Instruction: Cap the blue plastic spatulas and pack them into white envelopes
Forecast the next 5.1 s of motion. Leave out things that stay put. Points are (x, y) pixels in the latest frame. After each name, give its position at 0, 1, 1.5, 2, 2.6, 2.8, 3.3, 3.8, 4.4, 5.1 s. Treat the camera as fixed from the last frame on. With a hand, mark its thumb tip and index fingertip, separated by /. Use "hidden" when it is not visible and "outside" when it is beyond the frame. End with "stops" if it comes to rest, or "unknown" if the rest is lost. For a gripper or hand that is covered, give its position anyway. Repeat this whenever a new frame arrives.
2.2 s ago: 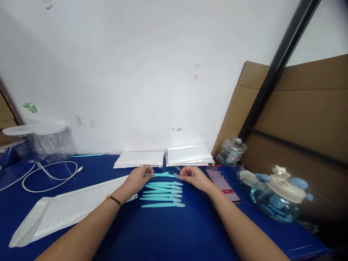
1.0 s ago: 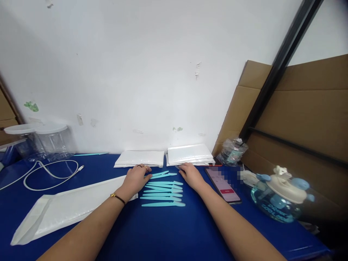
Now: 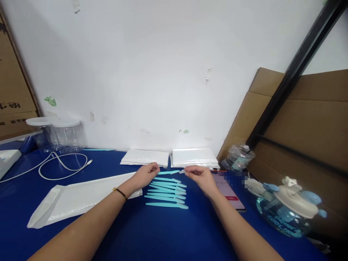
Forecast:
white padded envelope: (87, 197) (87, 197) (87, 197) (87, 197) (87, 197) (85, 203) (124, 167) (182, 183) (191, 185) (202, 177)
bunch of blue spatulas: (166, 191) (172, 192) (176, 198) (188, 200) (213, 226) (228, 208) (240, 209) (337, 196) (252, 153) (243, 129)
left hand: (160, 169)/(158, 174) (168, 206)/(170, 179) (171, 206)/(173, 197) (196, 205)/(193, 205) outside/(191, 218) (118, 228)/(132, 171) (119, 151)/(124, 148) (162, 171)/(166, 171) (163, 182)/(174, 187) (180, 189)/(188, 190)
right hand: (186, 174)/(186, 171) (178, 208)/(174, 176) (180, 206)/(176, 196) (183, 198)/(180, 182) (205, 216)/(202, 227) (214, 199)/(209, 189) (223, 197)/(217, 197) (293, 178)/(259, 189) (228, 150)/(209, 159) (222, 126)/(204, 134)

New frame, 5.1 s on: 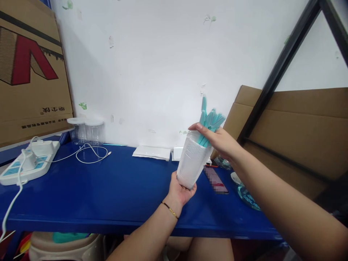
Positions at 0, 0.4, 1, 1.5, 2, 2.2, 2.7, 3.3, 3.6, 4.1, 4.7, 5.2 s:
white padded envelope: (193, 160) (194, 162) (193, 162) (192, 162) (188, 163) (187, 151) (191, 151) stops
white padded envelope: (152, 152) (152, 152) (152, 152) (152, 152) (152, 152) (152, 152) (152, 152) (151, 148) (154, 155) (168, 159) (170, 156) (169, 153)
bunch of blue spatulas: (209, 127) (207, 139) hidden hidden hidden hidden hidden hidden hidden hidden hidden hidden
left hand: (178, 170)/(184, 172) (180, 171)/(186, 174) (178, 172)/(184, 175) (174, 170)/(184, 174) (178, 169)/(182, 175) (164, 153)/(171, 159) (150, 155)/(150, 156) (147, 147)/(148, 148) (148, 148)/(146, 147) (161, 148)/(158, 147) (163, 144)/(157, 143) (166, 142)/(159, 138)
right hand: (198, 125)/(192, 130) (198, 132)/(197, 134) (217, 118)/(203, 115) (200, 150)/(195, 135) (204, 157)/(197, 142) (203, 142)/(203, 146) (198, 142)/(203, 142) (165, 157)/(162, 155) (178, 169)/(171, 167) (181, 180)/(181, 162) (185, 172)/(182, 165) (180, 176)/(179, 171)

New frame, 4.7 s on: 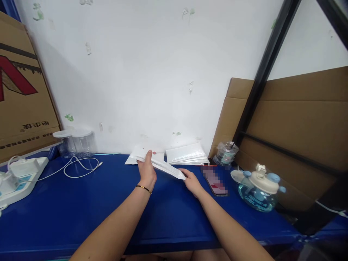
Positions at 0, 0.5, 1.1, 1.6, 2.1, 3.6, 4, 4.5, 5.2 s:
white padded envelope: (158, 163) (154, 161) (139, 148) (106, 167) (97, 180) stops
bunch of blue spatulas: hidden (178, 178) (167, 179) (159, 183) (169, 183) (160, 184) stops
blue plastic spatula: hidden hidden hidden hidden hidden (166, 172) (160, 167) stops
blue plastic spatula: hidden hidden hidden hidden hidden (165, 179) (165, 179) (166, 177) (164, 172)
left hand: (150, 151)/(145, 149) (152, 149)/(146, 145) (143, 136)/(137, 130) (135, 171)/(137, 152) (161, 176)/(161, 167) (161, 172)/(160, 175) (155, 168)/(155, 170) (159, 177)/(158, 177) (159, 183)/(157, 181)
right hand: (180, 177)/(176, 170) (174, 182)/(173, 176) (174, 183)/(171, 176) (171, 187)/(168, 177) (188, 166)/(185, 164) (175, 174)/(175, 175) (183, 172)/(183, 173) (175, 179)/(177, 178) (168, 181)/(169, 181)

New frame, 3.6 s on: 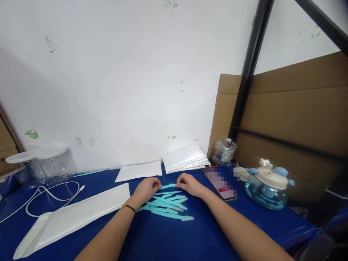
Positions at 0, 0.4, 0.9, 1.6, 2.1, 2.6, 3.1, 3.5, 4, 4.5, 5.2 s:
blue plastic spatula: (168, 186) (160, 182) (161, 181) (161, 181) (161, 181) (161, 181) hidden hidden hidden hidden hidden
blue plastic spatula: (167, 194) (167, 194) (168, 191) (165, 185) hidden hidden hidden hidden hidden hidden hidden
blue plastic spatula: hidden hidden hidden (165, 194) (159, 184) (162, 182) hidden hidden hidden hidden hidden
blue plastic spatula: hidden hidden hidden hidden (165, 196) (163, 186) (164, 183) hidden hidden hidden hidden
blue plastic spatula: hidden hidden hidden hidden hidden (171, 202) (170, 195) (161, 188) (163, 188) hidden hidden
blue plastic spatula: hidden hidden hidden hidden hidden hidden (170, 203) (170, 203) (167, 192) (166, 191) hidden
blue plastic spatula: hidden hidden hidden hidden hidden hidden hidden (163, 207) (163, 207) (168, 203) (167, 191)
blue plastic spatula: hidden hidden hidden hidden hidden hidden hidden hidden (159, 210) (159, 210) (167, 205)
left hand: (161, 185)/(160, 189) (153, 181)/(153, 183) (159, 192)/(158, 192) (160, 200)/(158, 197) (156, 187)/(155, 185) (154, 189)/(153, 190) (165, 197)/(162, 197) (154, 187)/(153, 182) (156, 193)/(154, 194) (161, 205)/(159, 203) (160, 206)/(159, 206)
right hand: (178, 185)/(178, 186) (185, 181)/(186, 181) (179, 191)/(181, 189) (171, 195)/(172, 195) (182, 185)/(184, 184) (182, 185)/(184, 184) (182, 199)/(183, 196) (186, 186)/(187, 183) (186, 193)/(187, 192) (179, 206)/(180, 201) (178, 193)/(180, 193)

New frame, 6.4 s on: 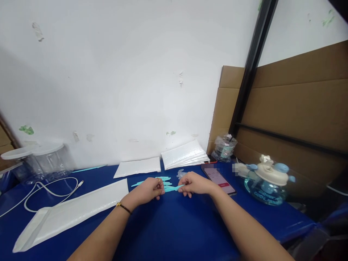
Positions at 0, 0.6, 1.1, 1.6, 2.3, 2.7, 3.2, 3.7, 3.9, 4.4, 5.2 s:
blue plastic spatula: (171, 188) (164, 173) (166, 172) (166, 175) (161, 208) stops
blue plastic spatula: hidden hidden hidden hidden (162, 189) (164, 189) (164, 187) (167, 195) (162, 204) stops
left hand: (165, 191)/(163, 194) (160, 176)/(161, 180) (158, 174)/(158, 180) (159, 175)/(160, 181) (160, 194)/(160, 188) (157, 190)/(155, 190) (158, 188)/(156, 188) (163, 198)/(162, 197) (162, 197)/(161, 194) (157, 190)/(156, 190) (159, 191)/(158, 191)
right hand: (180, 192)/(181, 194) (186, 167)/(184, 166) (185, 166)/(184, 166) (181, 173)/(183, 175) (186, 189)/(187, 189) (185, 185)/(184, 185) (179, 184)/(178, 186) (175, 194)/(175, 195) (181, 188)/(180, 190) (187, 181)/(186, 182) (181, 187)/(181, 190)

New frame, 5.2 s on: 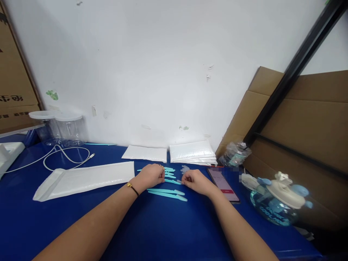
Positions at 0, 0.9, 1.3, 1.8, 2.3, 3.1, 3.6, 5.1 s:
blue plastic spatula: (172, 181) (167, 189) stops
blue plastic spatula: hidden (167, 176) (168, 177) (172, 179) (168, 184) stops
blue plastic spatula: hidden hidden hidden hidden (166, 173) (167, 174) (171, 175) (169, 183)
blue plastic spatula: hidden hidden hidden hidden hidden (168, 169) (168, 169) (172, 178)
left hand: (163, 180)/(162, 180) (163, 179)/(162, 176) (159, 177)/(158, 177) (163, 180)/(162, 180) (162, 175)/(161, 173) (160, 174)/(159, 173) (162, 174)/(162, 174) (163, 177)/(162, 178)
right hand: (185, 181)/(185, 185) (193, 176)/(191, 178) (193, 176)/(191, 178) (183, 180)/(182, 182) (191, 174)/(188, 174) (188, 180)/(186, 179) (185, 177)/(184, 180) (182, 180)/(183, 183)

